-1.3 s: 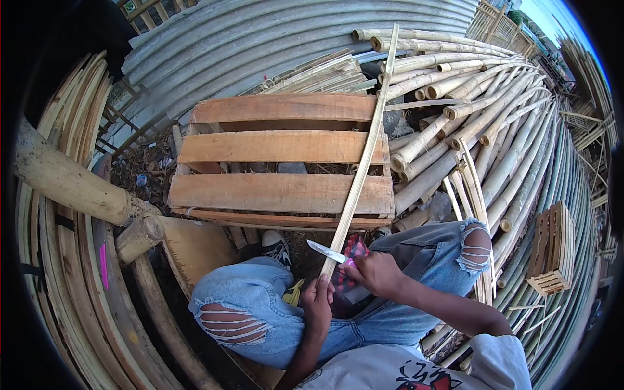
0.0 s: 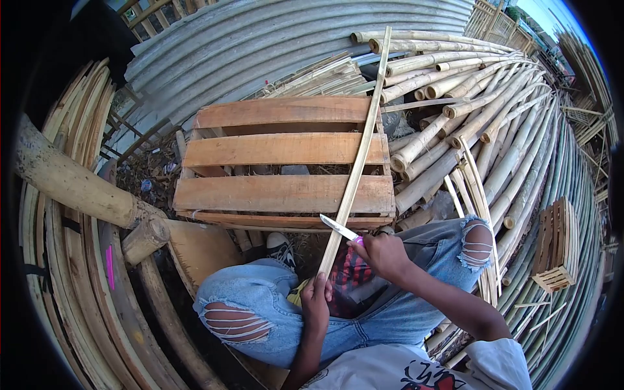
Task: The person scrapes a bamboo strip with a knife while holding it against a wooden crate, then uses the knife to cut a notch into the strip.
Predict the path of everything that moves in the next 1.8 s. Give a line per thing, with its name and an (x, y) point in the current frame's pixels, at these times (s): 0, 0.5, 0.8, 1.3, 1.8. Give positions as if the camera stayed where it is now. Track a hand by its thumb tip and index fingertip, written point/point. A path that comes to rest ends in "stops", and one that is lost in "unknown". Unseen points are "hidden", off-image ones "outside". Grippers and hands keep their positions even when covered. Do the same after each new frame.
long bamboo strip: (363, 154) (369, 156) (401, 165) stops
knife with pink handle: (353, 237) (381, 207) (374, 243) (384, 220) (375, 241)
right hand: (353, 242)/(372, 248) (383, 215)/(391, 232) (376, 247)/(388, 251) (384, 226)/(394, 239) (385, 231)/(401, 237)

